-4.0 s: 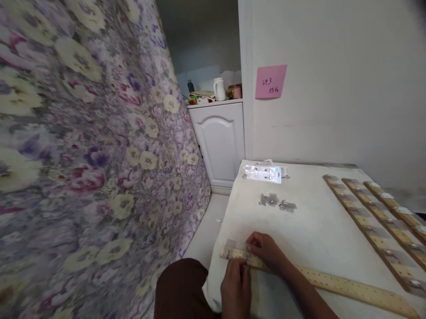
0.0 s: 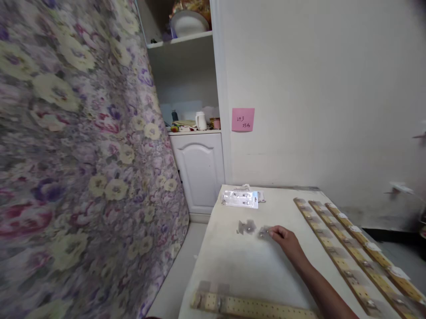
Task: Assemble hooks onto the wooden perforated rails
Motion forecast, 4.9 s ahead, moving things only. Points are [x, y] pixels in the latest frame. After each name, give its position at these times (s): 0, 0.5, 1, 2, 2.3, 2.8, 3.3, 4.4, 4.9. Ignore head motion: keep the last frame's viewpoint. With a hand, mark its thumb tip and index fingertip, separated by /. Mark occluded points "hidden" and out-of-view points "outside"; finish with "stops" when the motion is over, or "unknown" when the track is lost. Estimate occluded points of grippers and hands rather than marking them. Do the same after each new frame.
clear adhesive metal hook: [266, 232] [277, 259] [279, 298] outside outside outside outside [240, 315] [240, 315]
clear adhesive metal hook: [262, 234] [271, 252] [265, 275] stops
right hand: [270, 233]/[268, 235] [278, 257]/[277, 261] [276, 290]/[277, 294] outside outside outside/[257, 318] [249, 296]/[244, 296] stops

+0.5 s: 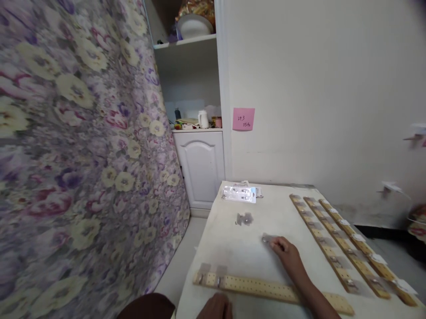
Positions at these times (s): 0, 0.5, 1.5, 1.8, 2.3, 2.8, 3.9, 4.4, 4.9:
clear adhesive metal hook: [269, 240] [267, 263] [248, 308] [249, 315] [245, 301] [241, 284] stops
clear adhesive metal hook: [266, 239] [259, 258] stops
right hand: [271, 242]/[270, 246] [268, 267]/[268, 271] [257, 315]/outside outside [254, 296]/[250, 290] [245, 274]/[240, 275] [244, 272]/[240, 272] [244, 273]/[240, 273] [244, 282]/[239, 271]

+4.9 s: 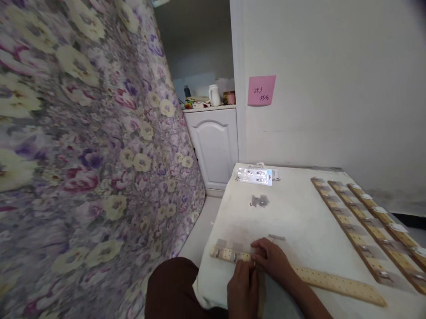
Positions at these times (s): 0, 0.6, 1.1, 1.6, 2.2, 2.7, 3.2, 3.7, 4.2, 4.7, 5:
perforated wooden rail: [292, 273] [292, 273] [292, 273] [289, 272] [276, 267] [273, 265] stops
clear adhesive metal hook: [254, 259] [254, 258] [253, 256] [242, 243] stops
clear adhesive metal hook: [276, 238] [276, 238] [276, 238] [276, 238] [276, 238] [276, 237] [271, 246] [262, 260] [258, 252] stops
left hand: [254, 270]/[256, 272] [254, 269]/[256, 273] [250, 273]/[253, 277] [252, 278]/[250, 294] [251, 278]/[250, 291] unknown
right hand: [258, 258]/[253, 248] [257, 258]/[253, 249] [264, 252]/[261, 247] [287, 277]/[278, 266] [270, 268]/[265, 258] [286, 236]/[283, 235] [279, 246]/[280, 249] [268, 255]/[266, 258] [262, 247]/[259, 248] stops

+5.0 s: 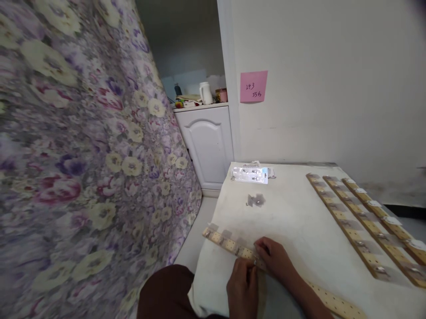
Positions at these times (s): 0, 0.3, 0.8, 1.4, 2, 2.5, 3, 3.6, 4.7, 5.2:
clear adhesive metal hook: [260, 199] [260, 199] [260, 199] [260, 199] [260, 199] [260, 199] [260, 199] [260, 199] [260, 202] [266, 210]
left hand: [254, 268]/[257, 270] [254, 267]/[257, 271] [254, 268]/[257, 271] [255, 268]/[258, 270] [255, 268]/[257, 270] [245, 270]/[250, 273] stops
right hand: [259, 247]/[256, 250] [260, 248]/[255, 244] [260, 249]/[255, 245] [260, 253]/[255, 245] [259, 256]/[254, 245] [258, 256]/[254, 247] [258, 256]/[255, 246] [260, 253]/[259, 245] [266, 209]/[262, 207] [268, 209]/[266, 212]

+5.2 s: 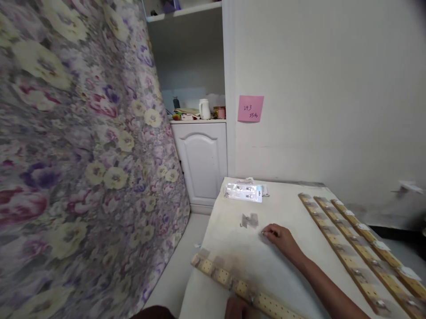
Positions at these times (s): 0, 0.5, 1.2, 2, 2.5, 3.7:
clear adhesive metal hook: [264, 233] [288, 275] [295, 315] [281, 316] [281, 309] [281, 308]
right hand: [266, 233]/[264, 236] [288, 273]/[284, 277] [301, 297]/[287, 288] [288, 303]/[276, 291] [285, 293]/[275, 287] [286, 297]/[276, 288]

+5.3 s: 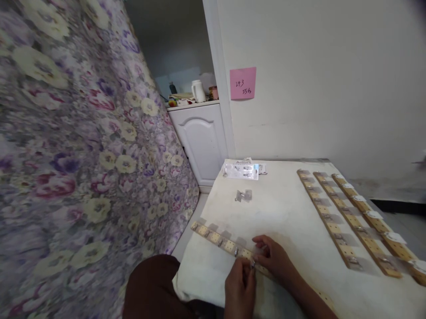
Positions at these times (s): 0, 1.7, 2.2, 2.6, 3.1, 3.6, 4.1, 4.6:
clear adhesive metal hook: [248, 195] [239, 194] [270, 211] [278, 232] [274, 256] [269, 261] [278, 279] [276, 273]
clear adhesive metal hook: [239, 196] [236, 197] [256, 220] stops
right hand: [258, 258]/[254, 242] [240, 193]/[239, 196] [272, 216]/[274, 222] [283, 234]/[284, 239] [279, 259]/[278, 262] [283, 251]/[283, 254] [280, 267]/[274, 268] [280, 260]/[274, 259]

